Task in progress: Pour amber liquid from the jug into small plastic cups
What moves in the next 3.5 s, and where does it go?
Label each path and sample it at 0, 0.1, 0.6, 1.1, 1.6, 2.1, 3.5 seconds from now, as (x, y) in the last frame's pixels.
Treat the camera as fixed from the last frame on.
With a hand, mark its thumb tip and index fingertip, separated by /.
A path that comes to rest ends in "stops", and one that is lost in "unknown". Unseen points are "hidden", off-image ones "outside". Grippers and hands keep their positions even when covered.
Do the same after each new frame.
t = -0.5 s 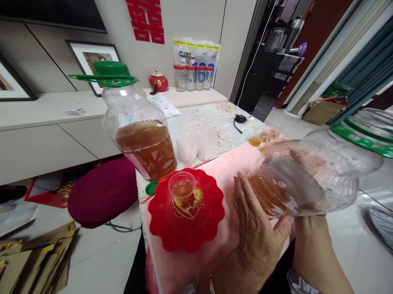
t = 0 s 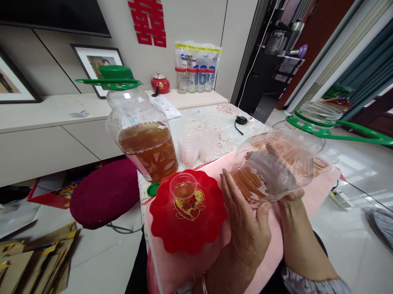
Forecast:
open clear plastic jug with green handle: (279, 163) (281, 163) (277, 169) (268, 174) stops
small plastic cup of amber liquid: (184, 189) (184, 189) (184, 189) (183, 188) (183, 189) (181, 197) (266, 240)
left hand: (260, 201)/(228, 174) (260, 200)/(228, 175) (256, 210)/(227, 180) (194, 194)/(162, 168) (195, 193)/(163, 168) (201, 202)/(157, 168) (277, 255)/(251, 209)

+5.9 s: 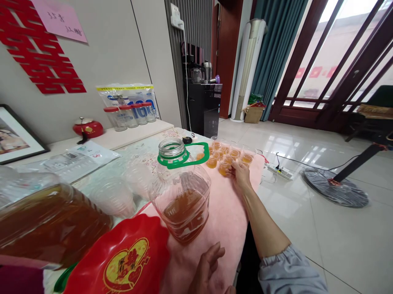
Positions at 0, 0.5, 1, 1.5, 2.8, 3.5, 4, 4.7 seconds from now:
small empty clear plastic cup: hidden hidden hidden hidden hidden (104, 242) (111, 258) (97, 273)
right hand: (231, 158)/(229, 161) (234, 164)/(231, 168) (214, 176)/(217, 184) (209, 178)/(211, 185) (208, 179)/(209, 184) (212, 177)/(211, 181) (212, 177)/(212, 181) (211, 190)/(198, 185)

